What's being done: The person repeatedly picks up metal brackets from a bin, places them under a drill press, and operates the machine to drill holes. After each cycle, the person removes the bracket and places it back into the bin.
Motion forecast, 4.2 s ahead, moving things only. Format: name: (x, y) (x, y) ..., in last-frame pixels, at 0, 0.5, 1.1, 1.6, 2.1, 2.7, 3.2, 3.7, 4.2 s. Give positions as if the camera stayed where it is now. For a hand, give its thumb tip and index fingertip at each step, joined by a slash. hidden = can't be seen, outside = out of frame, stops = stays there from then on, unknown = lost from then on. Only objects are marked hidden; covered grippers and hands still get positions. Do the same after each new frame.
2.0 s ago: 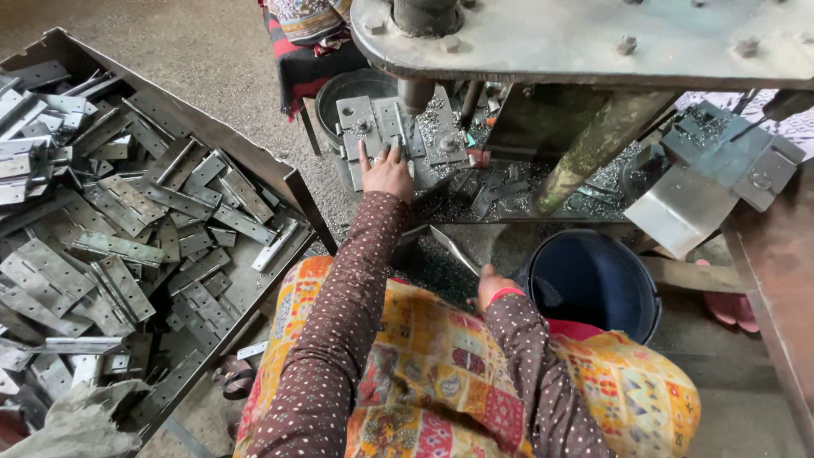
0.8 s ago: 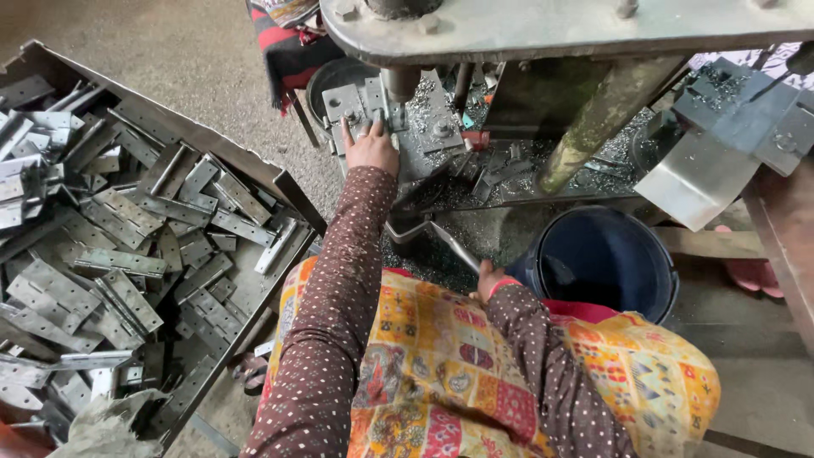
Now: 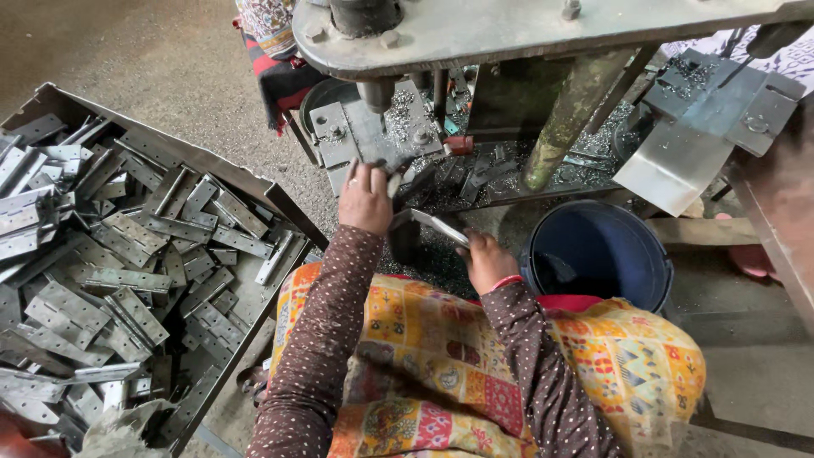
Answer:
metal drill press lever: (440, 226) (444, 229) (443, 231) (442, 232) (443, 244) (447, 241) (446, 253) (443, 230) (454, 239)
steel hinge bracket: (388, 172) (362, 167) (379, 156) (379, 152) (375, 147) (373, 136) (373, 137) (363, 127) (359, 111)
left hand: (390, 177)/(379, 177) (344, 175)/(331, 150) (396, 186)/(381, 169) (389, 174)/(381, 157) (383, 174)/(378, 154) (383, 174)/(381, 173) (379, 171)/(378, 159) (377, 172)/(377, 160) (378, 162)/(374, 155)
right hand: (459, 248)/(469, 231) (458, 252)/(467, 232) (460, 255)/(470, 235) (477, 251)/(480, 247) (471, 260)/(478, 260) (479, 260)/(485, 270) (479, 271)/(487, 275) (468, 267)/(483, 250) (476, 276)/(491, 262)

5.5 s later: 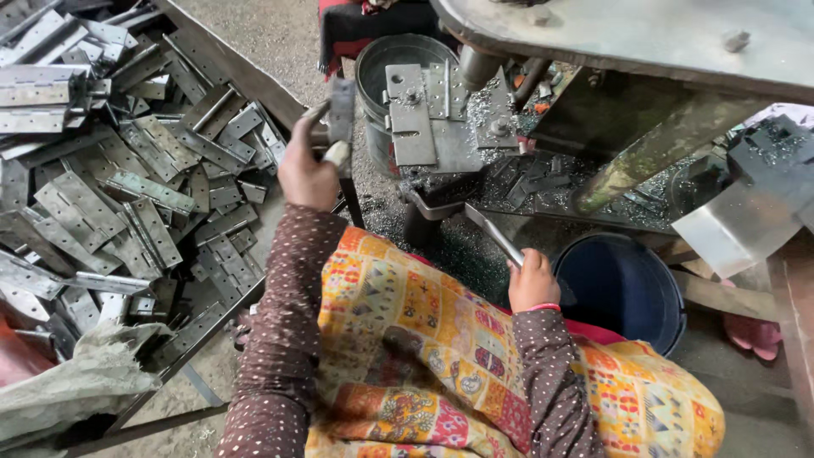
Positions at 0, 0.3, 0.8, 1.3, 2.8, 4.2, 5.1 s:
steel hinge bracket: (340, 117) (432, 137) (427, 143) (449, 130) (445, 113) (466, 160) (427, 131)
left hand: (341, 152)/(321, 114) (414, 157)/(422, 136) (427, 183)/(419, 146) (458, 169)/(446, 146) (445, 152)/(442, 148) (453, 180)/(456, 160) (416, 152)/(407, 130)
right hand: (510, 262)/(525, 252) (509, 263)/(522, 252) (507, 260)/(521, 250) (511, 262)/(523, 250) (511, 268)/(524, 276) (507, 248)/(524, 241) (505, 250)/(522, 242)

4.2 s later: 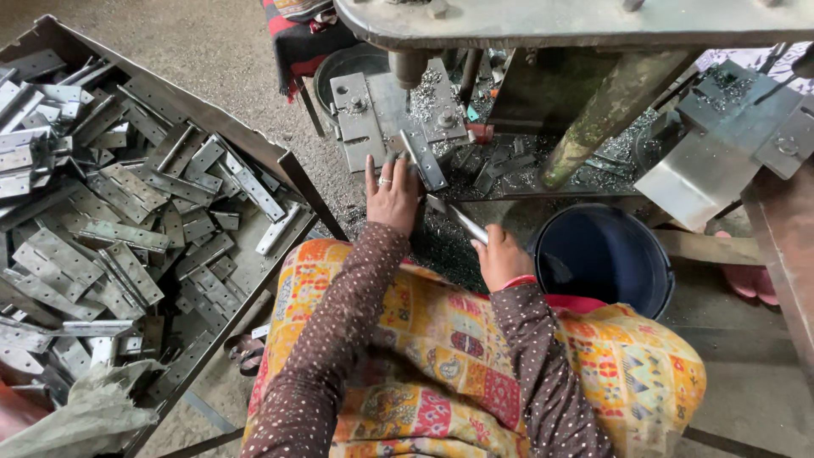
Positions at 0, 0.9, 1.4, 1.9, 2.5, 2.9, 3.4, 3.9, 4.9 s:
metal drill press lever: (462, 220) (460, 223) (457, 225) (457, 229) (459, 224) (456, 231) (454, 237) (457, 221) (464, 241)
steel hinge bracket: (418, 162) (377, 139) (402, 139) (400, 136) (398, 126) (396, 118) (391, 108) (387, 106) (390, 97)
left hand: (409, 183)/(409, 163) (370, 161)/(359, 141) (408, 166)/(398, 141) (401, 167)/(399, 146) (400, 155)/(397, 136) (400, 148)/(395, 133) (403, 143)/(397, 130) (393, 150)/(396, 139) (405, 140)/(400, 142)
right hand: (474, 242)/(490, 233) (472, 244)/(487, 234) (477, 254)/(488, 239) (488, 258)/(497, 251) (485, 255)/(498, 244) (487, 254)/(485, 279) (482, 254)/(496, 262) (480, 262)/(496, 246) (481, 286)/(497, 269)

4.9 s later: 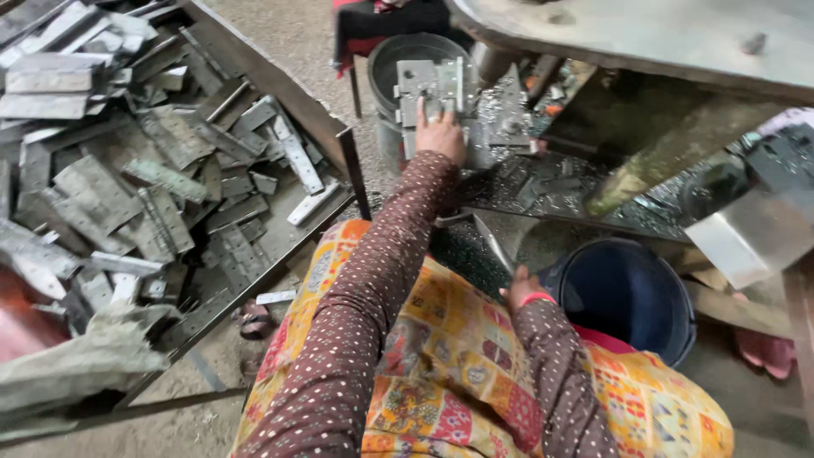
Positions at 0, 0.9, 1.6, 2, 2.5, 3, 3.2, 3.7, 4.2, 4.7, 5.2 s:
metal drill press lever: (493, 244) (499, 233) (496, 235) (497, 231) (490, 238) (492, 224) (485, 244) (490, 219) (491, 233) (481, 242) (500, 226)
steel hinge bracket: (298, 155) (292, 160) (342, 124) (455, 150) (462, 133) (457, 124) (453, 119) (453, 106) (454, 101) (445, 89) (471, 160)
left hand: (463, 132)/(456, 133) (315, 181)/(285, 170) (328, 140)/(310, 118) (456, 191)/(449, 166) (463, 165)/(456, 140) (451, 161)/(450, 146) (451, 146)/(449, 130) (448, 152)/(451, 139) (448, 143)/(449, 135) (440, 131)/(441, 127) (460, 184)/(462, 165)
right hand: (503, 292)/(522, 278) (510, 260)/(524, 252) (507, 264)/(523, 250) (510, 258)/(523, 245) (511, 265)/(524, 272) (511, 262)/(525, 257) (515, 260)/(524, 273) (513, 254)/(526, 249) (508, 268)/(521, 260) (495, 284)/(516, 281) (510, 250)/(525, 241)

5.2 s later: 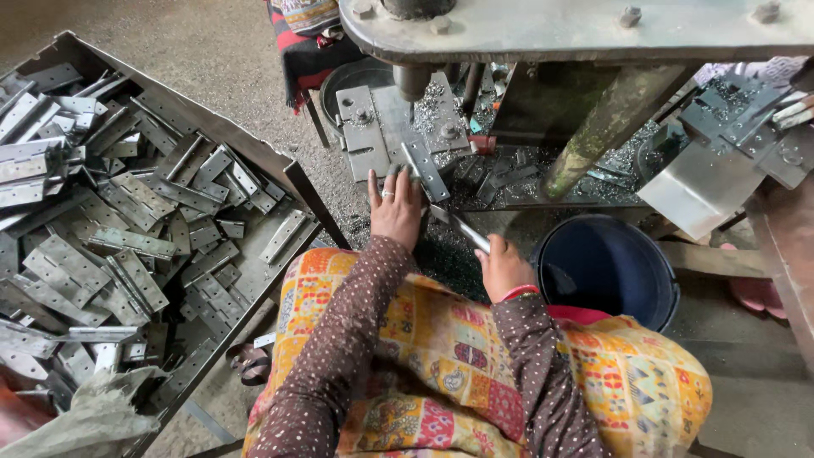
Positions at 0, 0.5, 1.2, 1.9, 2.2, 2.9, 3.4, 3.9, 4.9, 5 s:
metal drill press lever: (464, 229) (463, 228) (461, 231) (461, 232) (460, 254) (460, 238) (465, 252) (467, 234) stops
steel hinge bracket: (418, 172) (388, 155) (410, 157) (400, 149) (397, 141) (395, 108) (399, 110) (390, 106) stops
steel hinge bracket: (282, 237) (282, 237) (282, 237) (282, 237) (282, 237) (282, 237) (282, 237) (282, 237) (244, 201) (263, 175)
left hand: (416, 197)/(414, 178) (407, 146)/(411, 132) (421, 186)/(407, 161) (404, 176)/(400, 156) (399, 171)/(395, 156) (404, 159)/(402, 149) (398, 147)/(399, 139) (326, 169)/(318, 157) (235, 220)/(221, 213) (253, 197)/(235, 181)
right hand: (478, 251)/(491, 240) (477, 251)/(492, 241) (477, 255)/(489, 241) (487, 267)/(500, 257) (480, 291)/(492, 277) (484, 282)/(495, 272) (489, 279)/(502, 257) (480, 256)/(497, 247) stops

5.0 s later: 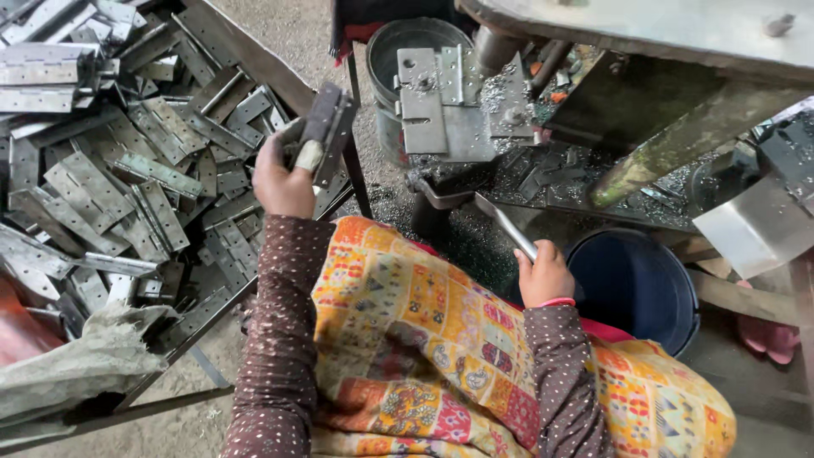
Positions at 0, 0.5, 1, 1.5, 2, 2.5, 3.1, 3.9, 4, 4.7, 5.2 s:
metal drill press lever: (506, 225) (506, 223) (502, 222) (497, 230) (492, 228) (488, 230) (494, 225) (494, 231) (497, 218) (506, 224) (504, 221)
steel hinge bracket: (327, 127) (456, 133) (468, 121) (464, 125) (460, 113) (459, 102) (463, 85) (460, 92) (460, 88) (461, 92) (488, 148)
left hand: (310, 149)/(295, 128) (460, 179)/(452, 148) (473, 157)/(463, 135) (458, 157)/(457, 135) (457, 140)/(456, 127) (456, 143)/(455, 132) (458, 129)/(457, 127) (452, 132)/(455, 119) (451, 125)/(453, 116) (457, 137)/(457, 140) (464, 144)/(468, 137)
right hand: (517, 250)/(537, 247) (519, 253)/(537, 248) (518, 257)/(533, 250) (515, 268)/(533, 261) (520, 261)/(525, 258) (509, 270)/(516, 269) (512, 272)/(528, 259) (519, 261)/(526, 259) (515, 260)/(533, 249) (521, 257)/(538, 250) (520, 250)/(535, 242)

